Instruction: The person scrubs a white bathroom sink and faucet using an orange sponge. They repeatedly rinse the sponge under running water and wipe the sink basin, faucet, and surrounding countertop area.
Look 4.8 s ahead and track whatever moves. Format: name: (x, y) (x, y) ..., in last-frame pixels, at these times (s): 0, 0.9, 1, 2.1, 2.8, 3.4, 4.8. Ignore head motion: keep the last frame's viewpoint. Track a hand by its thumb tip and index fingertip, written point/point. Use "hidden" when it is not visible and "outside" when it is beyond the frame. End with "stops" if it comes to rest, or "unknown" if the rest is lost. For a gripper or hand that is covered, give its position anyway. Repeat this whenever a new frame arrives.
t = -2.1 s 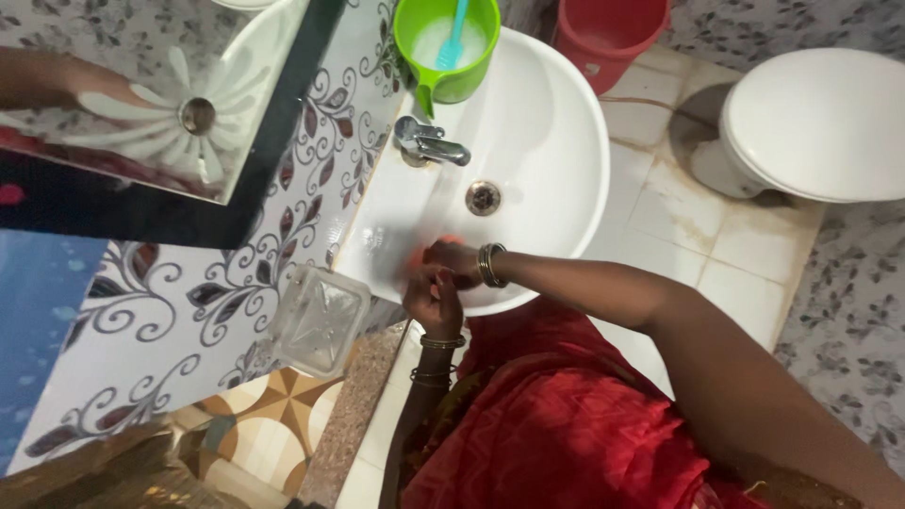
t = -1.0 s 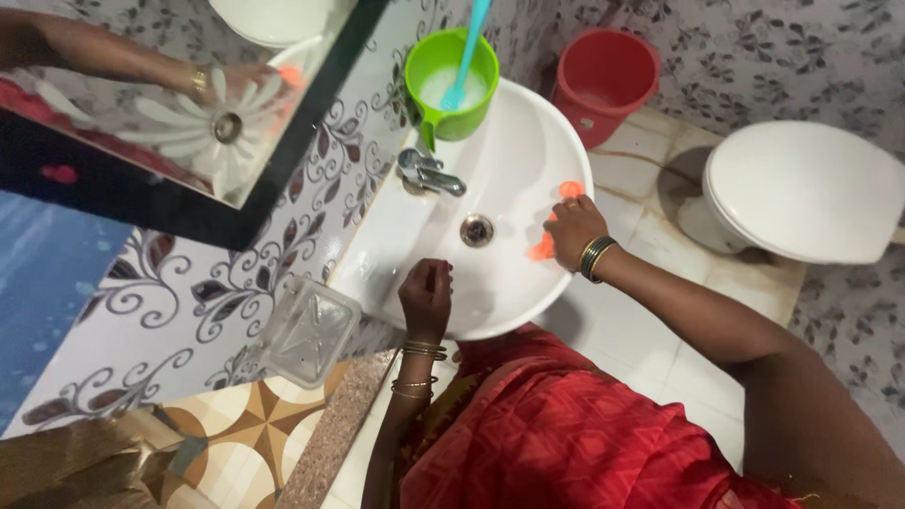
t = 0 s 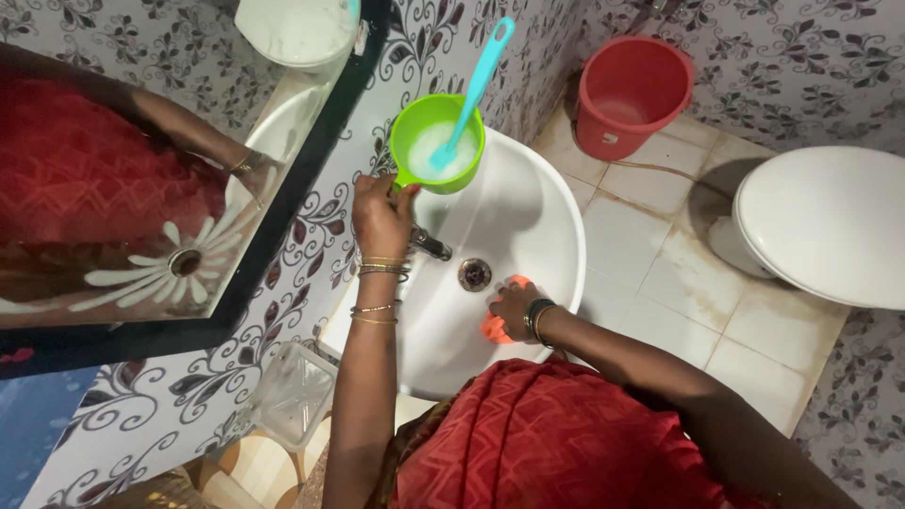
orange sponge cloth: (503, 314) (494, 319) (490, 296) hidden (453, 244) (455, 226) (460, 249)
left hand: (415, 189)/(397, 176) (426, 227)/(421, 218) (430, 220)/(420, 215) (443, 247)/(450, 242) (452, 248)/(456, 228) (449, 243)/(461, 229) (467, 255)/(455, 234)
right hand: (507, 328)/(491, 305) (503, 321)/(492, 309) (485, 281)/(484, 290) (439, 267)/(438, 255) (456, 227)/(452, 218) (450, 221)/(454, 223) (455, 227)/(440, 247)

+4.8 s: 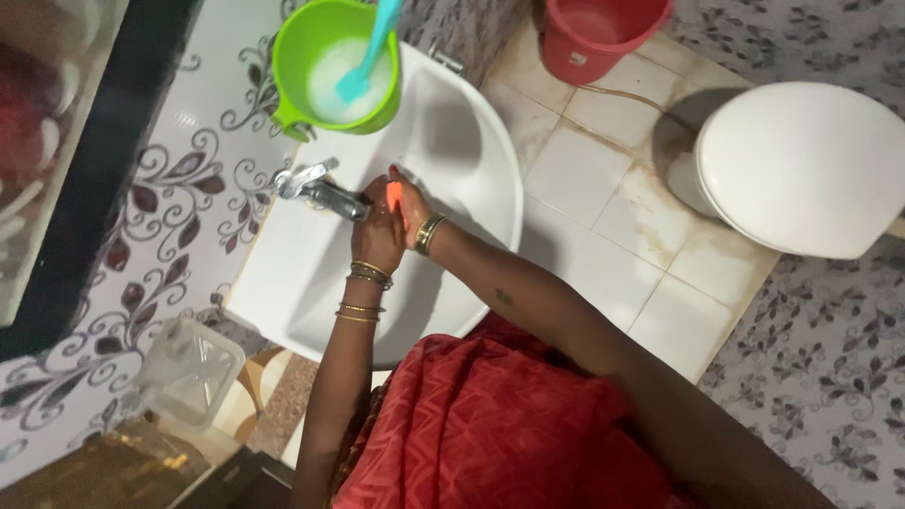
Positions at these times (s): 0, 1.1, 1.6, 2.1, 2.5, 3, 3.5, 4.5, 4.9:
orange sponge cloth: (394, 195) (408, 176) (397, 192) (386, 226) (369, 218) (403, 213) (403, 205) (386, 234) (420, 218)
left hand: (399, 205)/(385, 179) (381, 229)/(374, 214) (362, 242)/(358, 238) (360, 160)/(344, 164) (312, 229)/(305, 218) (414, 222)/(373, 200) (409, 241)/(407, 226) (359, 206)/(380, 217) (428, 225)/(406, 202)
right hand: (392, 166)/(375, 190) (398, 173)/(409, 161) (396, 169)/(389, 177) (383, 185)/(357, 190) (370, 186)/(353, 192) (400, 207)/(396, 202) (399, 204)/(398, 191) (409, 216)/(406, 202) (425, 185)/(401, 210)

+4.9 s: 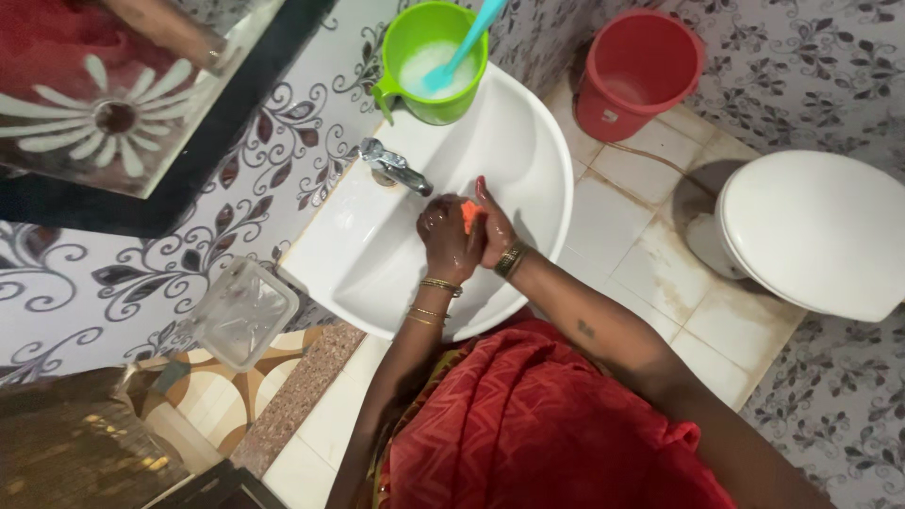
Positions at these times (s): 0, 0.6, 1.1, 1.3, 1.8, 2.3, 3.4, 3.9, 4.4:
orange sponge cloth: (470, 215) (480, 200) (471, 194) (463, 208) (379, 164) (375, 155) (394, 163) (373, 154) (350, 147)
left hand: (477, 221)/(459, 200) (461, 205)/(450, 182) (450, 209)/(451, 199) (440, 218)/(435, 202) (439, 227)/(437, 220) (443, 234)/(443, 227) stops
right hand: (479, 186)/(453, 206) (461, 184)/(461, 202) (455, 197)/(468, 190) (460, 190)/(468, 197) (366, 180)/(351, 159) (375, 188)/(365, 151) (367, 156)/(371, 165) (358, 174)/(365, 154) (358, 153)/(357, 129)

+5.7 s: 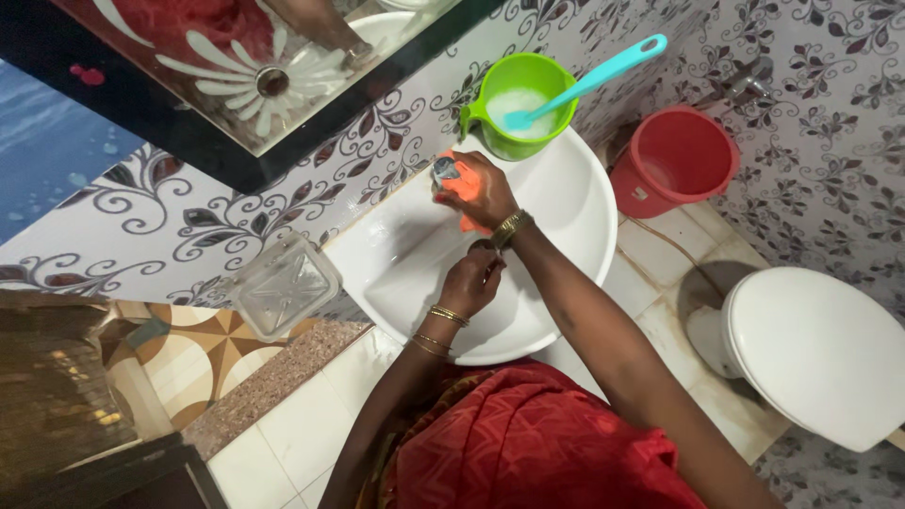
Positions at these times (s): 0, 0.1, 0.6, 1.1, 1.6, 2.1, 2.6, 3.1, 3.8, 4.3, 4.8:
orange sponge cloth: (462, 185) (460, 183) (450, 220) (434, 217) (448, 207) (445, 190) (467, 228) (465, 208) (505, 212) (478, 171) (482, 193)
left hand: (499, 266)/(500, 261) (500, 266)/(499, 262) (500, 278)/(497, 254) (500, 280)/(499, 261) (493, 282)/(495, 267) (495, 281)/(494, 261) (492, 295)/(495, 282) (493, 286)/(494, 280) stops
right hand: (437, 194)/(452, 154) (438, 192)/(453, 161) (445, 246)/(454, 195) (438, 222)/(439, 193) (439, 224)/(444, 215) (414, 206)/(415, 182) (459, 254)/(449, 225) (449, 201)/(446, 183) (490, 199)/(495, 187) (482, 186)/(480, 160) (470, 199)/(454, 178)

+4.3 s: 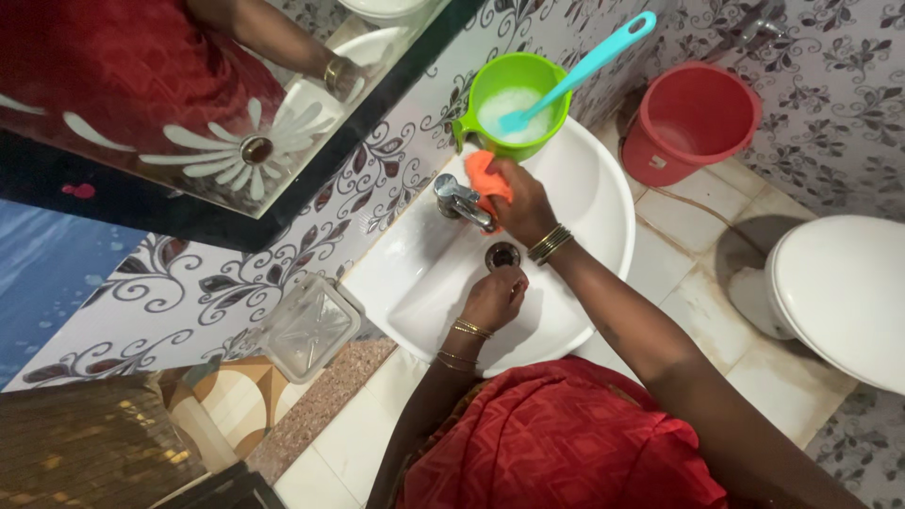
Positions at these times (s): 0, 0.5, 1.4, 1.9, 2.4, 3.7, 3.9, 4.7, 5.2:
orange sponge cloth: (489, 181) (497, 199) (427, 240) (431, 248) (473, 235) (549, 202) (581, 221) (572, 200) (436, 293)
left hand: (521, 287)/(521, 283) (523, 288)/(523, 282) (512, 302)/(507, 295) (509, 296)/(501, 281) (493, 270)/(480, 245) (501, 255)/(503, 252) (502, 257)/(503, 252) (487, 267)/(490, 262) (423, 306)/(428, 295)
right hand: (495, 195)/(490, 170) (486, 207)/(467, 189) (388, 260)/(397, 221) (424, 271)/(405, 248) (472, 249)/(485, 218) (535, 218)/(540, 198) (546, 229)/(549, 199) (557, 215)/(571, 189) (439, 299)/(439, 284)

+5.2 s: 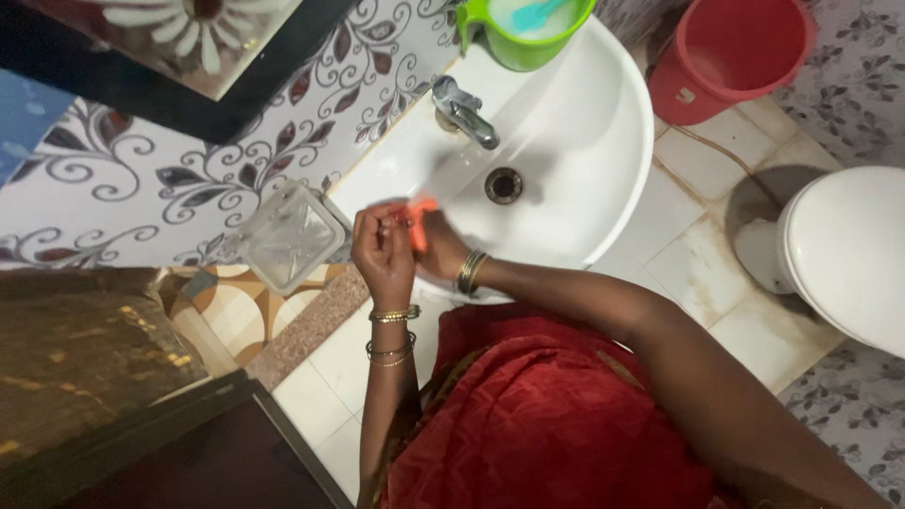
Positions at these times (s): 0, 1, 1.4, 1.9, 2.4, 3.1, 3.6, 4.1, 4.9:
orange sponge cloth: (420, 222) (601, 176) (523, 233) (615, 174) (596, 47) (479, 279) (506, 282) (380, 249) (361, 163)
left hand: (397, 223)/(403, 211) (442, 212)/(445, 206) (486, 197)/(488, 192) (492, 197)/(495, 191) (491, 192)/(493, 188) (488, 192)/(490, 189) (415, 237)/(418, 233) (434, 281)/(435, 274) (380, 277)/(379, 269)
right hand: (423, 229)/(425, 212) (545, 240)/(569, 225) (514, 247)/(514, 225) (601, 186)/(606, 174) (577, 49)/(575, 40) (470, 275)/(491, 278) (508, 303)/(510, 270) (386, 274)/(390, 256) (352, 178)/(361, 146)

